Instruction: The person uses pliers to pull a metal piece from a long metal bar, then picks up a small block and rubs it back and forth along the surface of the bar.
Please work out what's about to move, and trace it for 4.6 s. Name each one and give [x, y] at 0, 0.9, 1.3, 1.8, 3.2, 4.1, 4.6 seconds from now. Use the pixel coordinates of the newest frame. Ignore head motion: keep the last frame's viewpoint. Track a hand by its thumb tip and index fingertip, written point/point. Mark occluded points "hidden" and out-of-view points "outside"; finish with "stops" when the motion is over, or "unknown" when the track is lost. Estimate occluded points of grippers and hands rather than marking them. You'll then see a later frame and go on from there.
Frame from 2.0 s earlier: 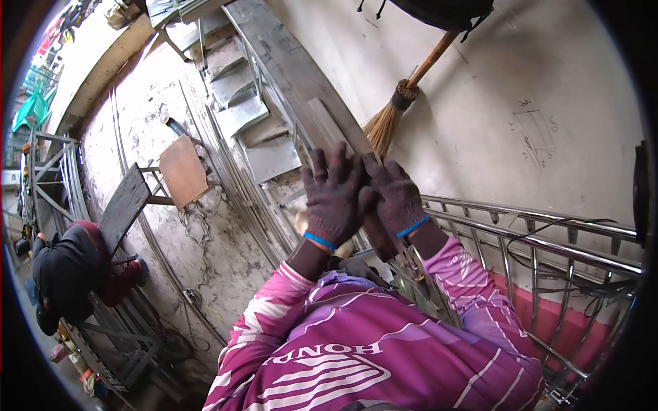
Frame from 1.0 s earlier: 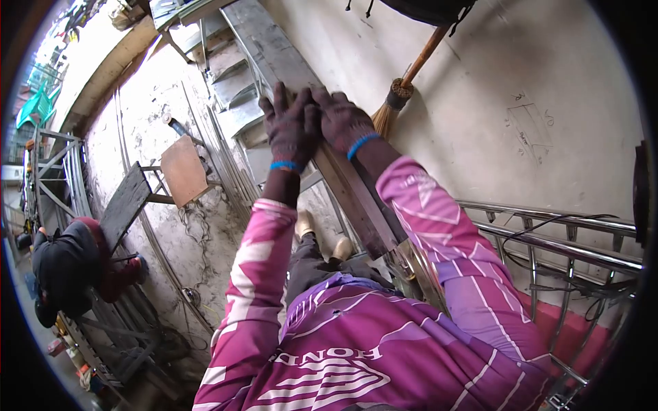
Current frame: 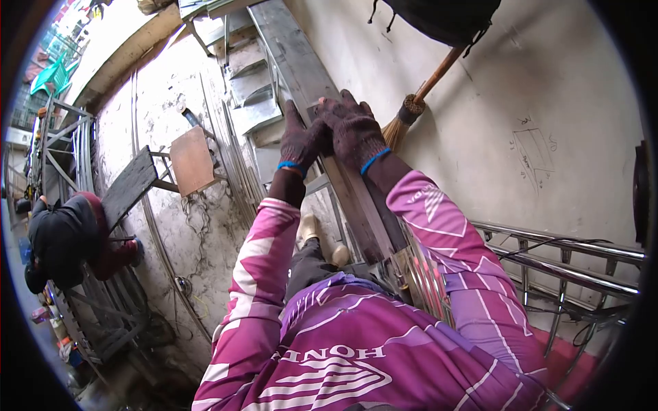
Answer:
small dark sanding block: [324, 123] [324, 107] [363, 189] [326, 108] [333, 128] [329, 114] [366, 187]
left hand: [324, 117]/[291, 103] [321, 98]/[281, 82] [359, 193]/[316, 159] [322, 104]/[282, 82] [331, 131]/[324, 105] [325, 117]/[319, 93] [359, 193]/[355, 165]
right hand: [333, 132]/[319, 110] [338, 113]/[320, 96] [370, 201]/[358, 181] [334, 119]/[323, 100] [337, 132]/[328, 112] [332, 119]/[327, 102] [368, 193]/[361, 176]

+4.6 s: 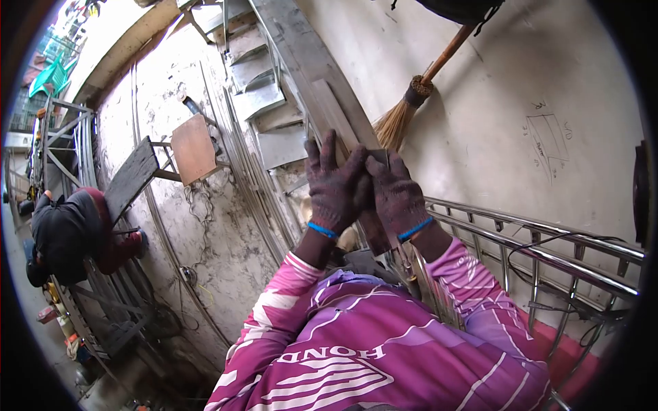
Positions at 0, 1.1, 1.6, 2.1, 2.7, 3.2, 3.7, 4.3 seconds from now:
small dark sanding block: [372, 173] [336, 103] [375, 185] [328, 89] [376, 186] [332, 91] [370, 182] [333, 106]
left hand: [365, 179]/[361, 149] [332, 106]/[323, 81] [367, 190]/[365, 163] [327, 91]/[320, 69] [370, 195]/[364, 165] [328, 94]/[320, 71] [362, 187]/[360, 159] [332, 117]/[329, 95]
right hand: [374, 179]/[366, 160] [338, 108]/[329, 90] [376, 193]/[370, 175] [331, 90]/[324, 77] [378, 194]/[370, 175] [337, 98]/[332, 84] [374, 189]/[363, 171] [337, 115]/[329, 98]

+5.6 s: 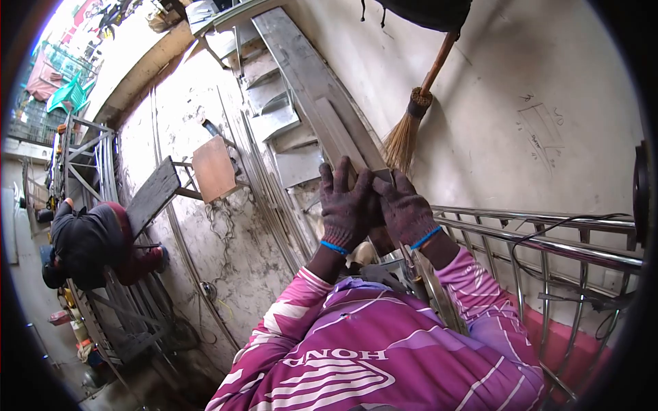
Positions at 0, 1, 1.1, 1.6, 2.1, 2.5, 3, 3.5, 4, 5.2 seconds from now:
small dark sanding block: [376, 191] [378, 194] [374, 189] [332, 109] [372, 186] [330, 106] [381, 193] [333, 109] [381, 193] [358, 153]
left hand: [370, 197]/[367, 172] [374, 202]/[367, 173] [368, 195]/[362, 168] [329, 113]/[319, 94] [365, 192]/[361, 165] [325, 107]/[317, 88] [376, 202]/[371, 173] [329, 111]/[320, 90] [376, 204]/[372, 176] [355, 156]/[346, 129]
right hand: [381, 198]/[370, 181] [382, 201]/[373, 183] [380, 197]/[370, 180] [332, 116]/[329, 103] [376, 196]/[368, 177] [332, 113]/[325, 102] [385, 204]/[376, 185] [336, 113]/[329, 104] [384, 205]/[376, 188] [361, 154]/[352, 142]

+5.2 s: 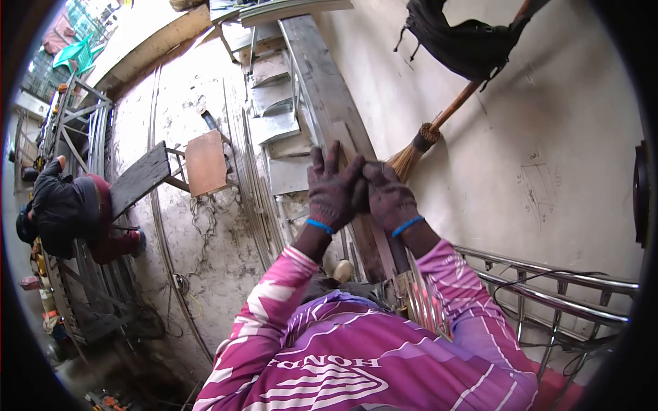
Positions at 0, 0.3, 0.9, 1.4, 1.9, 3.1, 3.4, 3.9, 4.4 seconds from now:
small dark sanding block: [366, 182] [347, 131] [373, 210] [348, 142] [374, 209] [352, 154] [347, 139] [373, 212] [343, 128]
left hand: [363, 184]/[358, 157] [348, 134]/[339, 111] [368, 215]/[365, 186] [346, 141]/[341, 120] [368, 214]/[366, 186] [349, 156]/[346, 131] [344, 141]/[341, 120] [365, 214]/[366, 190] [339, 131]/[328, 103]
right hand: [369, 183]/[362, 170] [350, 136]/[344, 123] [377, 215]/[372, 200] [354, 152]/[346, 137] [376, 215]/[370, 198] [355, 156]/[351, 141] [350, 142]/[347, 127] [374, 218]/[372, 199] [342, 137]/[333, 123]

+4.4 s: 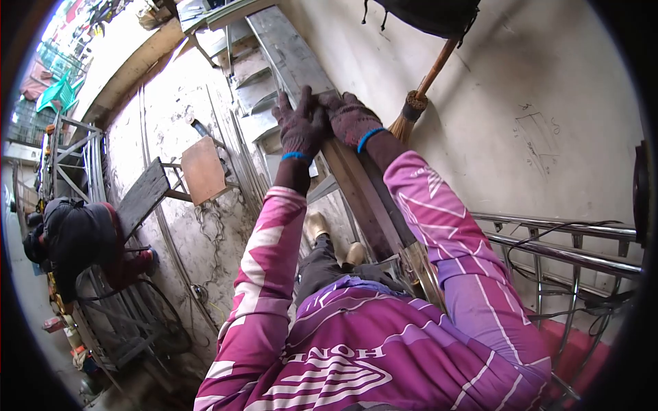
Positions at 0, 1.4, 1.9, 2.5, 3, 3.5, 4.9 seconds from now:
small dark sanding block: [325, 109] [366, 183] [328, 111] [337, 132] [354, 158] [325, 110] [362, 173]
left hand: [321, 112]/[305, 87] [362, 183]/[317, 160] [328, 111]/[286, 102] [335, 132]/[296, 117] [350, 158]/[307, 142] [323, 108]/[287, 98] [358, 174]/[317, 154]
right hand: [326, 118]/[315, 106] [369, 191]/[360, 175] [334, 115]/[325, 102] [347, 137]/[329, 119] [364, 165]/[349, 141] [335, 115]/[320, 98] [369, 181]/[360, 154]

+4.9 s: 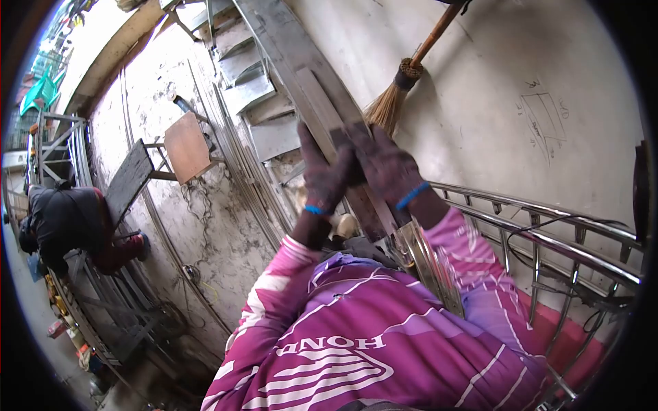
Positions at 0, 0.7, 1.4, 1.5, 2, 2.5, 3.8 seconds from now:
small dark sanding block: [352, 147] [306, 68] [318, 97] [307, 77] [360, 166] [303, 66] [328, 100]
left hand: [347, 148]/[302, 126] [304, 68]/[268, 63] [315, 96]/[275, 79] [302, 71]/[267, 57] [358, 173]/[311, 145] [301, 67]/[262, 54] [324, 103]/[302, 69]
right hand: [360, 156]/[349, 125] [314, 72]/[300, 58] [327, 103]/[310, 84] [311, 75]/[298, 61] [374, 177]/[358, 148] [310, 69]/[300, 55] [329, 110]/[315, 93]

